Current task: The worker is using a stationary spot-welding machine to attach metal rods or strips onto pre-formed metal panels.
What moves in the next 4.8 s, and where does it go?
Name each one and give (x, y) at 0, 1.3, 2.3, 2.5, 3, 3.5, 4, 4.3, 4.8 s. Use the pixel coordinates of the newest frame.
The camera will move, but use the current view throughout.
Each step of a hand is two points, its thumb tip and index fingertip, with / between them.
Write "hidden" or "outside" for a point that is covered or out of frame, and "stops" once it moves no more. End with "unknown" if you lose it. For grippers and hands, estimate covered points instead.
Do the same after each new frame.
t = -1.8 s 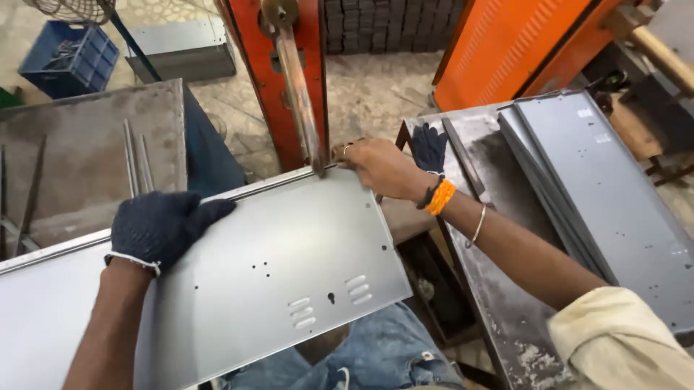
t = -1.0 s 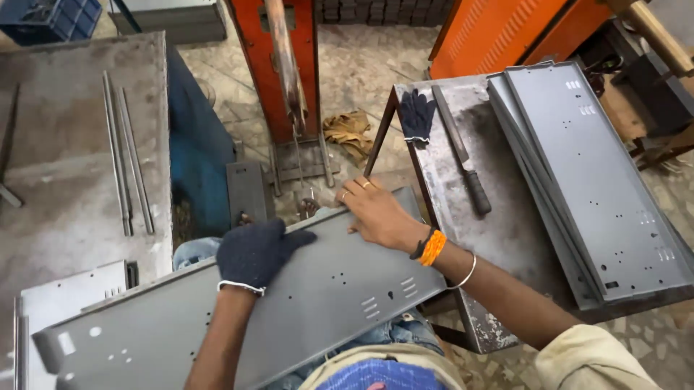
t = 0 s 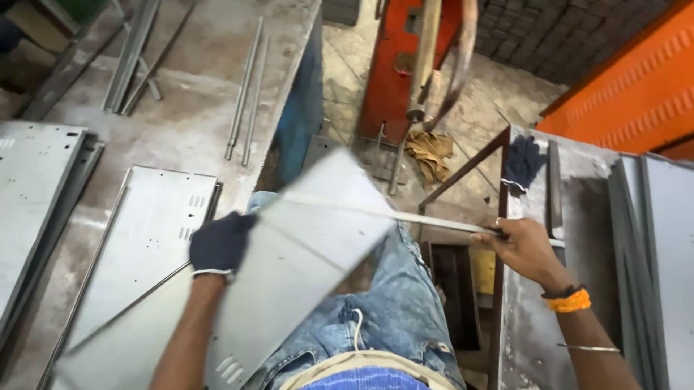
grey louvered metal panel: (233, 292) hidden hidden hidden hidden hidden (194, 202) stops
grey louvered metal panel: (672, 265) (672, 265) outside outside outside outside (481, 160) (440, 138) (422, 129)
long flat metal guide strip: (423, 220) (512, 260) (674, 298) (682, 273) outside outside outside (570, 140) (462, 75)
left hand: (248, 222)/(243, 227) (507, 278)/(513, 274) (602, 303)/(600, 304) (596, 297)/(595, 300) (605, 220)/(600, 210) (558, 228)/(541, 214) (457, 196)/(476, 181) (449, 198)/(468, 179) (452, 197)/(470, 173)
right hand: (477, 238)/(481, 229) (513, 298)/(514, 299) (675, 305)/(681, 302) outside outside outside outside (600, 161)/(602, 139) (483, 90)/(502, 75)

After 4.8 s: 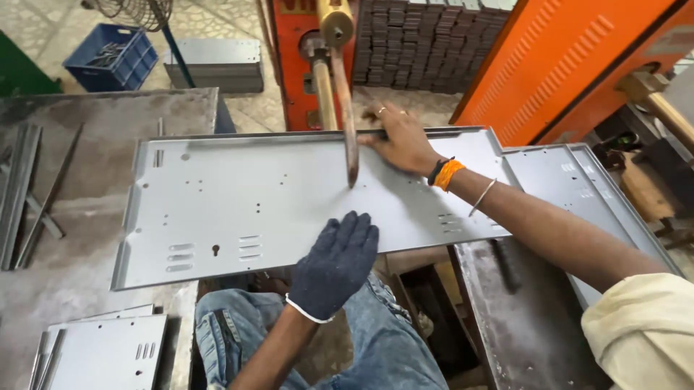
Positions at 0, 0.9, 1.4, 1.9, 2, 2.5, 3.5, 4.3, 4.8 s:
grey louvered metal panel: (309, 200) (311, 178) (315, 184) (311, 184) (311, 185) (312, 184) (328, 205) (324, 194) (321, 196)
long flat metal guide strip: (336, 133) (349, 121) (339, 117) (337, 117) (337, 118) (337, 119) (330, 129) (325, 125) (322, 126)
thin metal rod: hidden (157, 182) (158, 180) (153, 180) (150, 176) (157, 184) (253, 193) (329, 135) (326, 134)
left hand: (361, 252)/(368, 225) (172, 257)/(165, 263) (171, 251)/(157, 255) (171, 253)/(164, 258) (181, 255)/(173, 259) (189, 253)/(180, 256) (124, 209)/(125, 203) (180, 150)/(183, 141) (181, 146)/(189, 135)
right hand: (358, 142)/(370, 123) (369, 127)/(370, 121) (366, 124)/(367, 118) (364, 125)/(365, 118) (366, 125)/(365, 118) (364, 124)/(365, 118) (353, 125)/(351, 120) (360, 127)/(359, 122) (359, 126)/(366, 119)

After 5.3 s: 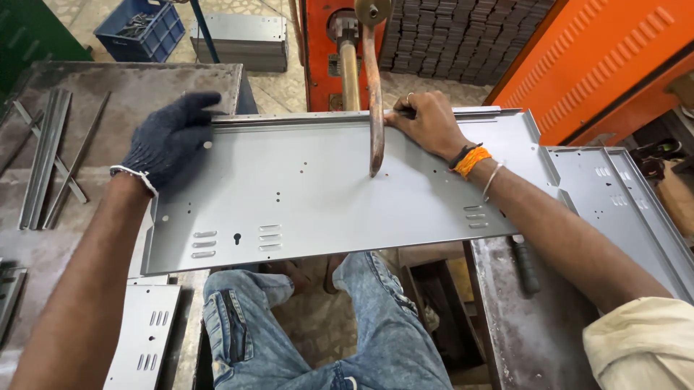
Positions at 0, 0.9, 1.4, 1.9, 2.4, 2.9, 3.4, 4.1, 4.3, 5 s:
grey louvered metal panel: (345, 186) (342, 202) (360, 261) (367, 257) (409, 259) (437, 257) (473, 250) (473, 252) (405, 260) (304, 261)
long flat metal guide strip: (352, 114) (360, 121) (381, 167) (384, 170) (420, 171) (445, 177) (470, 171) (476, 169) (409, 171) (311, 172)
thin metal rod: (352, 121) (359, 128) (379, 174) (383, 176) (419, 178) (444, 184) (469, 178) (474, 177) (408, 177) (309, 178)
left hand: (206, 142)/(220, 104) (216, 145)/(218, 136) (235, 179)/(239, 166) (234, 185)/(237, 174) (268, 188)/(274, 174) (296, 186)/(302, 173) (331, 155)/(315, 165) (343, 150)/(333, 159) (283, 182)/(252, 185) (346, 181)/(328, 177)
right hand: (385, 116)/(399, 115) (427, 120)/(436, 122) (435, 175)/(452, 172) (437, 171)/(454, 171) (427, 177)/(446, 167) (450, 181)/(463, 173) (475, 178)/(498, 181) (478, 174)/(514, 181) (451, 173)/(460, 161) (393, 174)/(416, 180)

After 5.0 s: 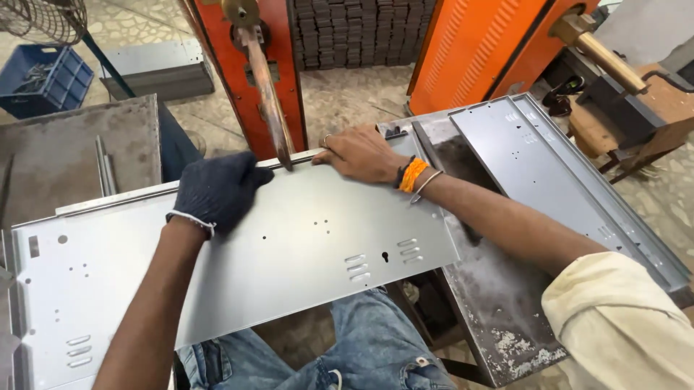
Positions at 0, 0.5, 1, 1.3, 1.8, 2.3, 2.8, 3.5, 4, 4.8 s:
grey louvered metal panel: (233, 258) (224, 261) (154, 294) (160, 286) (196, 348) (235, 367) outside outside stops
long flat metal guide strip: (233, 173) (221, 172) (157, 194) (155, 199) (184, 279) (233, 307) (357, 225) (275, 280) (467, 228) (528, 172)
thin metal rod: (233, 180) (221, 178) (157, 200) (156, 205) (184, 286) (233, 314) outside hidden hidden hidden
left hand: (269, 173)/(253, 174) (274, 168)/(244, 178) (199, 195)/(165, 209) (198, 195)/(174, 200) (242, 267)/(204, 279) (284, 298)/(252, 302) (141, 365)/(142, 365) (194, 329)/(192, 312) (433, 242)/(438, 237) (447, 223)/(449, 223)
right hand: (315, 156)/(340, 156) (309, 158)/(328, 151) (337, 151)/(331, 148) (342, 152)/(338, 155) (330, 225)/(321, 200) (322, 263)/(308, 244) (398, 233)/(402, 224) (330, 275)/(334, 270) (471, 238)/(477, 230) (552, 181)/(557, 174)

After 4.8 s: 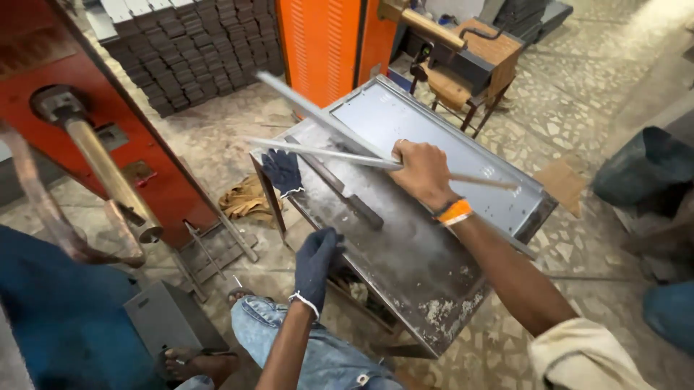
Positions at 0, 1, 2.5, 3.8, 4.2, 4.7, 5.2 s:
grey louvered metal panel: (396, 163) (108, 360) (103, 267) (114, 257) (108, 265) (100, 283) (118, 287)
long flat metal guide strip: (380, 164) (337, 59) (83, 196) (89, 180) (89, 186) (80, 197) (84, 203)
left hand: (333, 235)/(338, 232) (136, 384)/(139, 358) (87, 388)/outside outside outside outside unknown
right hand: (400, 164)/(402, 157) (389, 119)/(387, 117) (98, 189)/(137, 177) (100, 179)/(121, 172) (106, 181)/(124, 175) (90, 188)/(110, 180) (88, 188)/(101, 181)

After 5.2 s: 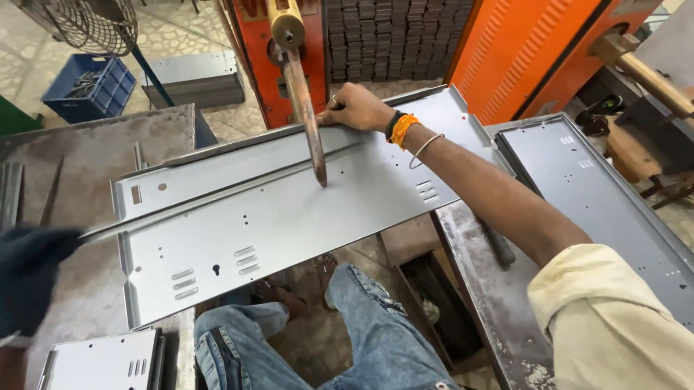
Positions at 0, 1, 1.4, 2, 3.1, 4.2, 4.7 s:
grey louvered metal panel: (304, 200) (311, 194) (315, 196) (318, 196) (321, 262) (388, 236) (438, 221)
long flat metal guide strip: (309, 127) (303, 124) (304, 125) (312, 124) (333, 179) (387, 158) (434, 148)
thin metal rod: (134, 182) (301, 131) (302, 133) (311, 130) (333, 187) (389, 168) (434, 159)
right hand: (319, 117)/(325, 115) (328, 121)/(330, 116) (328, 122)/(332, 115) (327, 124)/(339, 118) (342, 181)/(365, 178) (394, 162)/(426, 164) (441, 151)/(475, 155)

